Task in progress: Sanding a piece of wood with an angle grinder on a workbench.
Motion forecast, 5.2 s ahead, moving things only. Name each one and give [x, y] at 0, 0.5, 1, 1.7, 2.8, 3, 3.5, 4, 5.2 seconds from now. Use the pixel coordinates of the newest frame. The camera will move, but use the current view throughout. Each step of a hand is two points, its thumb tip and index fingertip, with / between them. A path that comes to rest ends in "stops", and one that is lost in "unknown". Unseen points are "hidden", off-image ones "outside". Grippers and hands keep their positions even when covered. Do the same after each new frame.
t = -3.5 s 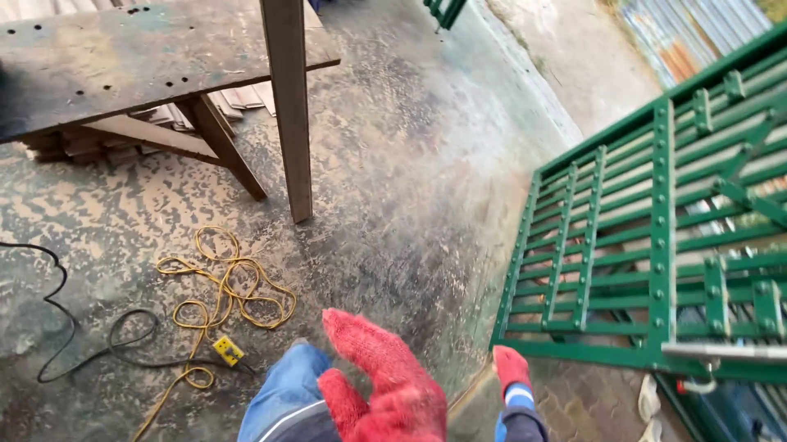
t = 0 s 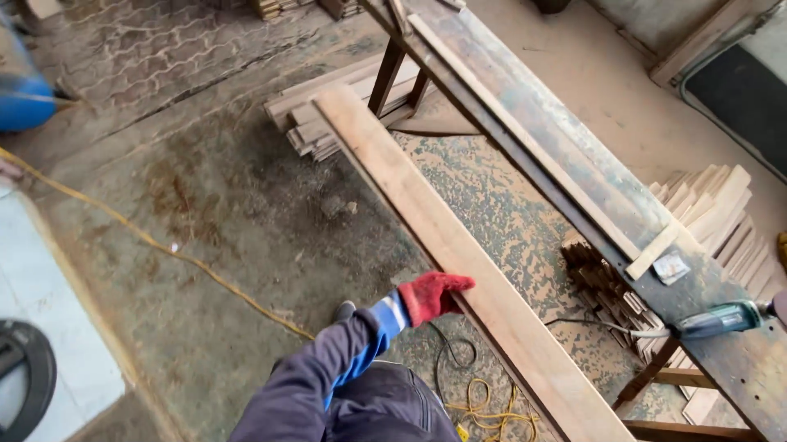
long wide wooden plank: [480, 289] [517, 188] [547, 130] [502, 100] [507, 114] stops
green angle grinder: [723, 319] [723, 319] [723, 319] [723, 319] [727, 322] [736, 319] [671, 193] [531, 87] [503, 44]
left hand: [464, 286]/[467, 283] [515, 178]/[512, 181] [531, 106]/[528, 115] [490, 86]/[485, 94] [610, 176]/[620, 157] [602, 178]/[614, 161] [604, 179]/[616, 177] [533, 69]/[536, 87] [498, 24]/[511, 36]

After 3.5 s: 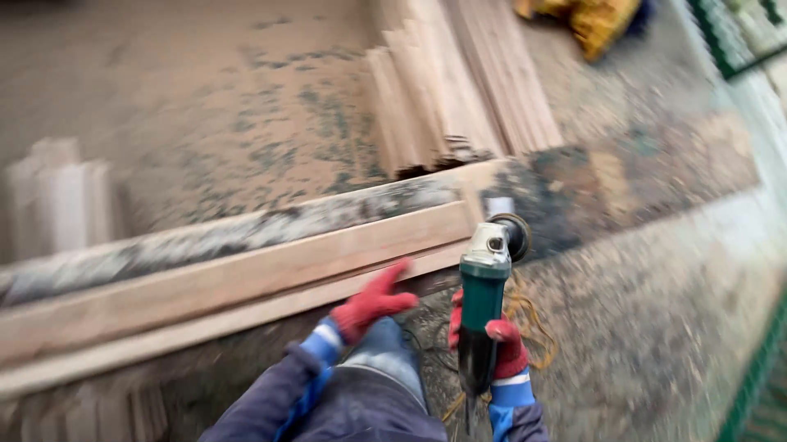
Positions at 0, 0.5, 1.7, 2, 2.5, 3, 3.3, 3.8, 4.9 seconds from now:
green angle grinder: [483, 295] [247, 393] [133, 378] outside [59, 407] [93, 388] [79, 391] [58, 388] outside
left hand: [410, 302]/[407, 259] [220, 395]/[248, 372] [85, 374]/[127, 366] outside [32, 426]/[64, 390] [70, 396]/[97, 371] [59, 398]/[90, 371] [41, 390]/[67, 368] outside
right hand: [494, 330]/[457, 297] outside/[252, 421] outside/[160, 405] outside outside/[97, 433] outside/[128, 411] outside/[108, 416] outside/[88, 415] outside/[2, 428]

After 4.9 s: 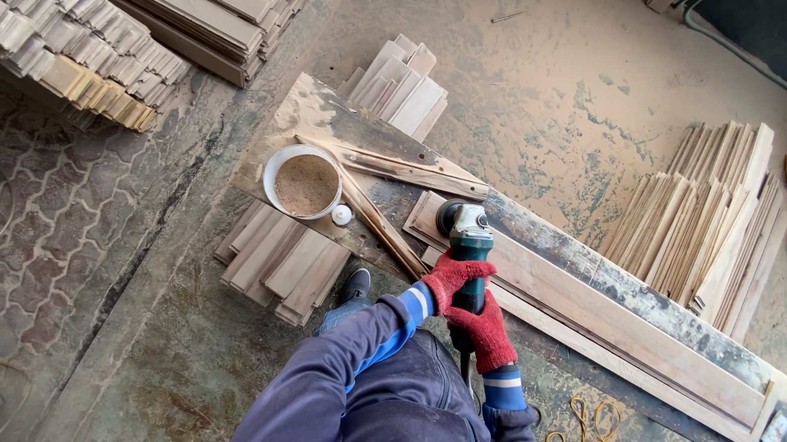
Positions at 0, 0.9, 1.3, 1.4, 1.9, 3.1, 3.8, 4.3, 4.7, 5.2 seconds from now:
green angle grinder: [467, 268] [475, 264] [513, 286] [527, 295] [567, 322] [478, 276] [454, 267] [523, 302] [561, 318] [487, 261]
left hand: [487, 272]/[481, 261] [499, 263]/[485, 253] [537, 292]/[519, 278] [551, 303]/[533, 286] [590, 334]/[584, 321] [498, 281]/[491, 271] [477, 267]/[464, 254] [546, 312]/[529, 296] [585, 330]/[576, 318] [512, 262]/[496, 253]
right hand: [452, 314]/[464, 296] [446, 308]/[470, 299] [481, 325]/[502, 320] [494, 331]/[514, 328] [535, 357]/[545, 345] [461, 321]/[473, 304] [428, 316]/[453, 300] [488, 343]/[510, 337] [531, 357]/[540, 346] [461, 308]/[484, 295]

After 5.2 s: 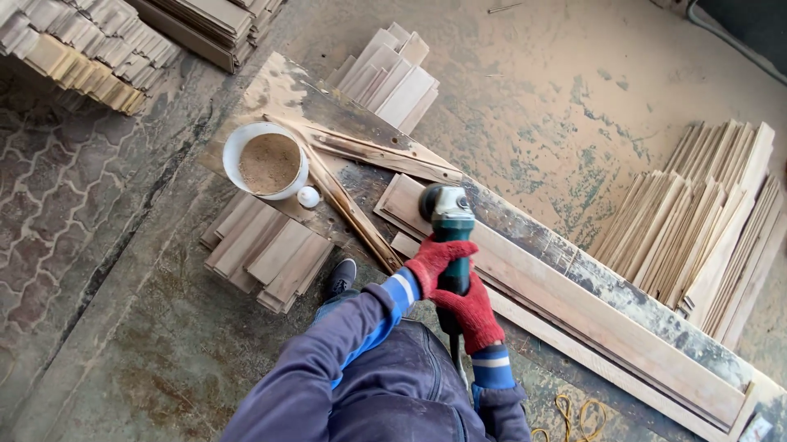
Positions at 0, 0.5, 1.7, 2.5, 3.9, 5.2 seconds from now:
green angle grinder: [451, 248] [489, 273] [414, 245] [431, 238] [444, 258] [447, 269]
left hand: [476, 248]/[463, 240] [516, 277]/[503, 266] [435, 244]/[426, 237] [451, 236]/[441, 227] [462, 263]/[457, 253] [475, 277]/[462, 264]
right hand: [422, 294]/[448, 283] [459, 312]/[480, 305] [386, 293]/[412, 279] [406, 288]/[428, 276] [429, 309]/[442, 288] [413, 312]/[438, 301]

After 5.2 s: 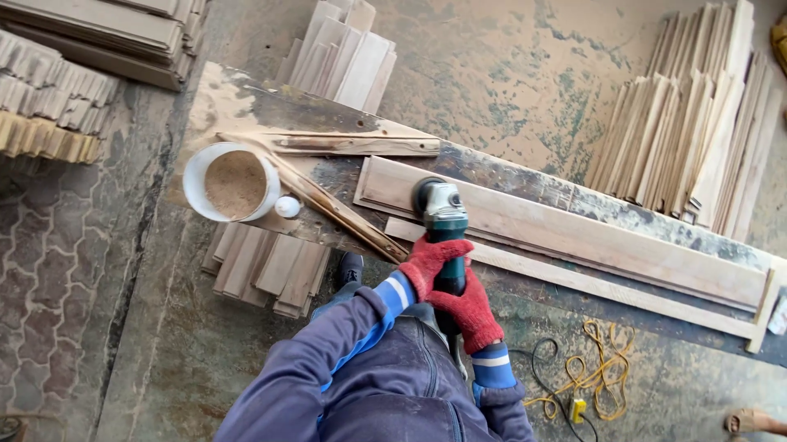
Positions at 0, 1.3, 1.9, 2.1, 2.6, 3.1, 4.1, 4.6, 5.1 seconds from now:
green angle grinder: [446, 246] [540, 256] [428, 220] [441, 218] [526, 245] [475, 231] [419, 216] [499, 232] [505, 236]
left hand: [476, 247]/[461, 236] [569, 261]/[549, 248] [449, 205]/[438, 205] [465, 211]/[454, 210] [530, 250]/[529, 252] [494, 235]/[493, 236] [448, 201]/[429, 200] [519, 231]/[506, 223] [524, 238]/[511, 229]
right hand: [423, 297]/[446, 279] [510, 296]/[528, 289] [417, 273]/[435, 245] [429, 272]/[447, 249] [510, 301]/[517, 281] [476, 293]/[479, 264] [409, 276]/[431, 254] [492, 284]/[496, 269] [496, 289]/[500, 272]

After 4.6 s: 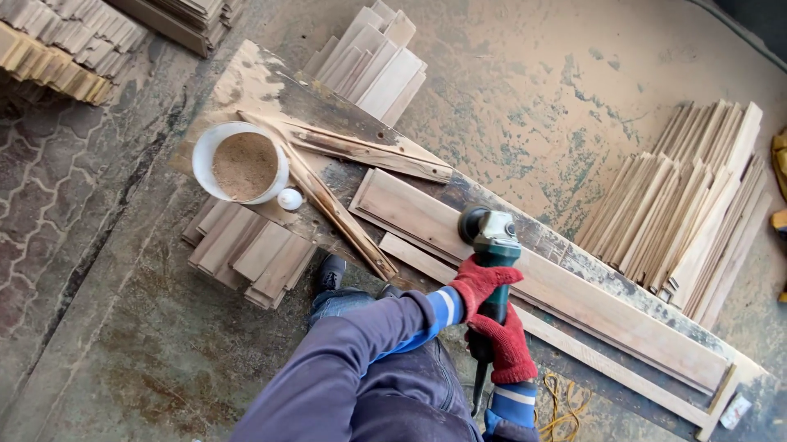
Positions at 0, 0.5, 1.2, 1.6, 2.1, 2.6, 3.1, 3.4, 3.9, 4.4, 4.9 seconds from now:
green angle grinder: [493, 271] [498, 277] [418, 251] [459, 279] [399, 249] [398, 237] [478, 286] [460, 288] [423, 272] [446, 284] [434, 261]
left hand: [514, 276]/[501, 264] [517, 284]/[505, 271] [440, 252]/[431, 242] [474, 286]/[467, 270] [419, 247]/[408, 235] [420, 234]/[410, 228] [494, 294]/[488, 283] [476, 296]/[469, 283] [441, 278]/[436, 270] [462, 291]/[457, 281] [461, 263]/[449, 253]
right hand: [475, 321]/[482, 306] [479, 327]/[485, 311] [403, 305]/[419, 286] [437, 327]/[447, 310] [377, 304]/[401, 286] [376, 295]/[400, 278] [452, 332]/[459, 316] [435, 335]/[446, 318] [405, 322]/[418, 303] [421, 331]/[435, 313] [409, 315]/[432, 296]

